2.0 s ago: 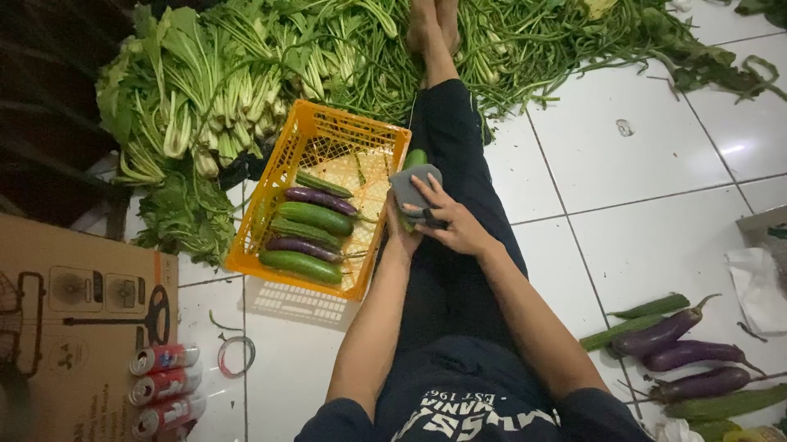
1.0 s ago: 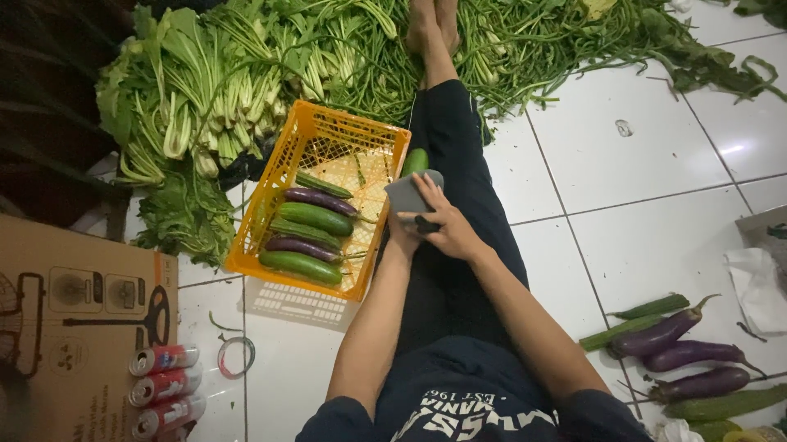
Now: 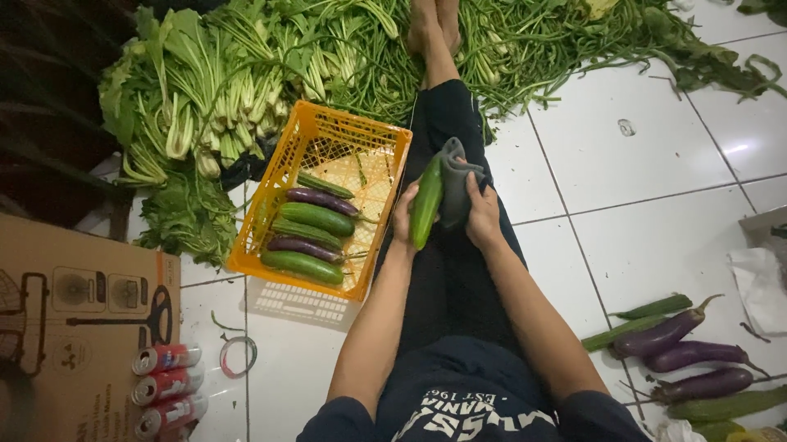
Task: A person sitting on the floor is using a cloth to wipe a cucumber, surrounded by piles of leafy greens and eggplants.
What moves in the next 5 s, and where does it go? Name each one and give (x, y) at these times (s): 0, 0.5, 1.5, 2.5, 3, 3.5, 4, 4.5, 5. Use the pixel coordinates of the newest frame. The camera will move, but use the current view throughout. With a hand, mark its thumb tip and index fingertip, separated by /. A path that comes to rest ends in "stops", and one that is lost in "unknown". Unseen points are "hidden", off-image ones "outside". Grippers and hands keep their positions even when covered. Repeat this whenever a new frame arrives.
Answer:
green cucumber: (427, 201) (423, 201) (426, 194) (430, 203) (418, 190) (426, 202) (414, 194) (412, 186) (433, 184)
gray cloth: (456, 180) (445, 175) (426, 181) (462, 177) (411, 191) (436, 171) (424, 176) (416, 184) (439, 165)
left hand: (414, 184)/(425, 173) (409, 182)/(419, 167) (405, 184)/(416, 181) (421, 187)/(431, 171) (410, 186)/(418, 174) (413, 182)/(421, 171) (397, 181)/(400, 166) (394, 179)/(393, 168) (422, 187)/(408, 161)
right hand: (471, 164)/(453, 172) (451, 193)/(446, 197) (436, 195)/(428, 178) (479, 167)/(463, 158) (406, 236)/(393, 218) (447, 188)/(450, 157) (437, 190)/(434, 166) (420, 210)/(410, 189) (449, 172)/(436, 193)

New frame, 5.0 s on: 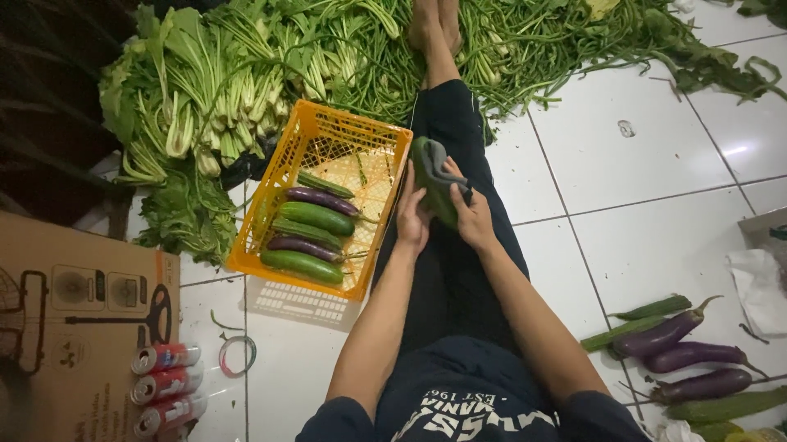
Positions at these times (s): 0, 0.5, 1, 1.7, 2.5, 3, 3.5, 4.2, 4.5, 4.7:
green cucumber: (433, 184) (407, 173) (432, 180) (436, 188) (436, 187) (415, 174) (434, 190) stops
gray cloth: (439, 166) (425, 175) (443, 166) (447, 166) (448, 165) (424, 175) (443, 168) stops
left hand: (422, 187)/(408, 162) (398, 182)/(377, 171) (425, 186)/(408, 164) (431, 189)/(419, 164) (431, 188)/(420, 165) (414, 186)/(393, 166) (432, 191)/(416, 165) stops
right hand: (449, 172)/(437, 194) (441, 190)/(429, 173) (452, 181)/(436, 169) (458, 178)/(439, 187) (457, 181)/(440, 187) (430, 201)/(423, 182) (446, 188)/(440, 165) (442, 192)/(435, 168) (439, 193)/(433, 170) (439, 193)/(429, 173)

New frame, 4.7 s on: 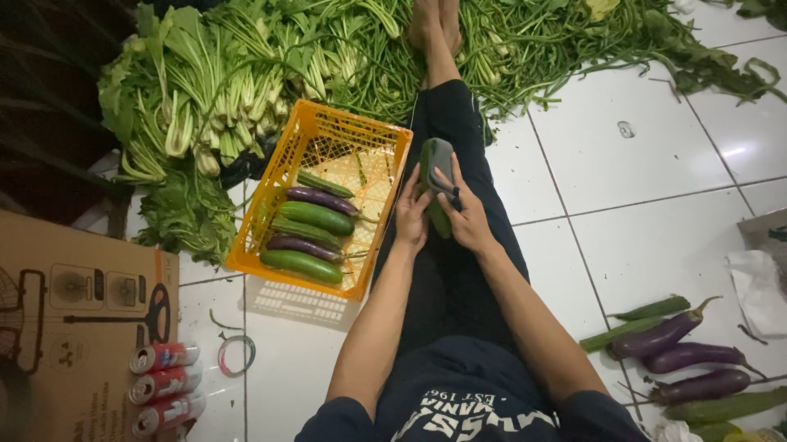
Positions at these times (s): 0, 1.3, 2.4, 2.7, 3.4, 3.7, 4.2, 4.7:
right hand: (440, 192)/(430, 172) (434, 198)/(428, 174) (437, 194)/(429, 173) (437, 195)/(429, 173) (448, 187)/(445, 161) (433, 197)/(426, 175) stops

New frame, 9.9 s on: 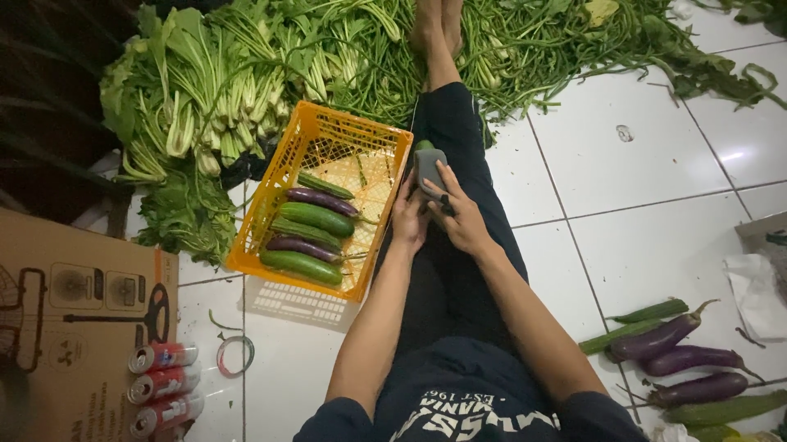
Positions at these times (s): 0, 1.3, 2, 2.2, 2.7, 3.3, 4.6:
right hand: (429, 202)/(422, 180) (427, 204)/(420, 180) (428, 203)/(420, 180) (427, 204)/(421, 178) (437, 197)/(433, 169) (437, 194)/(435, 166) (432, 199)/(426, 173)

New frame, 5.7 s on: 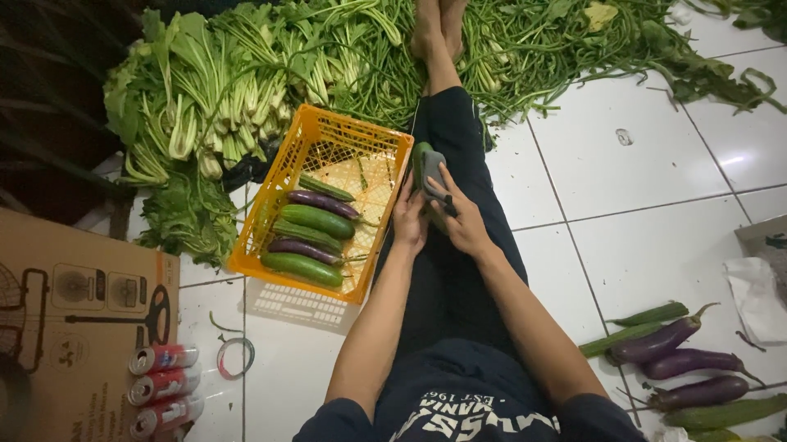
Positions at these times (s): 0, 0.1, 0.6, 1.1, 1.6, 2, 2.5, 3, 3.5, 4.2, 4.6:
right hand: (434, 202)/(427, 179) (434, 203)/(427, 179) (432, 202)/(426, 177) (434, 202)/(426, 179) (432, 202)/(425, 179) (433, 201)/(427, 178) (433, 202)/(426, 179) (445, 194)/(443, 166) (431, 204)/(425, 178) stops

